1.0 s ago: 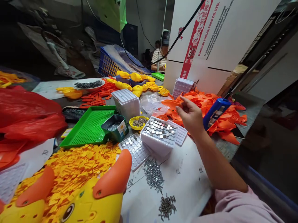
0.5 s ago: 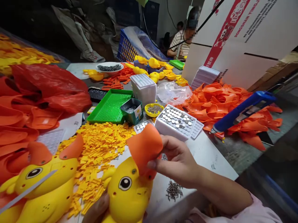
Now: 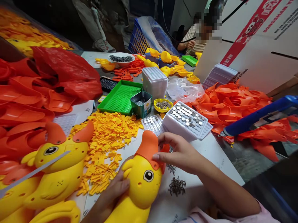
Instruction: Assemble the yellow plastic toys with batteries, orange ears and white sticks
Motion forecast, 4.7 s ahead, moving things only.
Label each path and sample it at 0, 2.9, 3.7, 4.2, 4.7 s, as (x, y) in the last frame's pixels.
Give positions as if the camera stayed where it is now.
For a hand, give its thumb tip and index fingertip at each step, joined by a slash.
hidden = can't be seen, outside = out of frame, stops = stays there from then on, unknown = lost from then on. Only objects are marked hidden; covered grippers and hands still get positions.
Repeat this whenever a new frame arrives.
yellow toy duck with orange ears: (139, 189) (123, 179) (129, 183) (133, 185) (134, 181)
white plastic stick: hidden (168, 148) (176, 156) (175, 166) (176, 169)
left hand: (132, 177)/(136, 157) (109, 160)/(134, 156) (113, 166)/(133, 157) (115, 171)/(125, 163) (121, 167)/(139, 156)
right hand: (149, 157)/(156, 148) (167, 146)/(170, 147) (162, 155)/(163, 161) (163, 159)/(162, 165) (158, 156)/(158, 147)

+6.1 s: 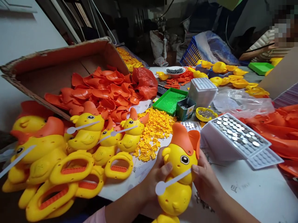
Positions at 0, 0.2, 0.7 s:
yellow toy duck with orange ears: (177, 180) (175, 182) (137, 152)
white plastic stick: (174, 180) (172, 180) (129, 149)
left hand: (173, 163)/(174, 155) (167, 174)/(176, 163) (126, 190)/(120, 179)
right hand: (191, 164)/(189, 144) (193, 166)/(192, 144) (190, 156)/(190, 145)

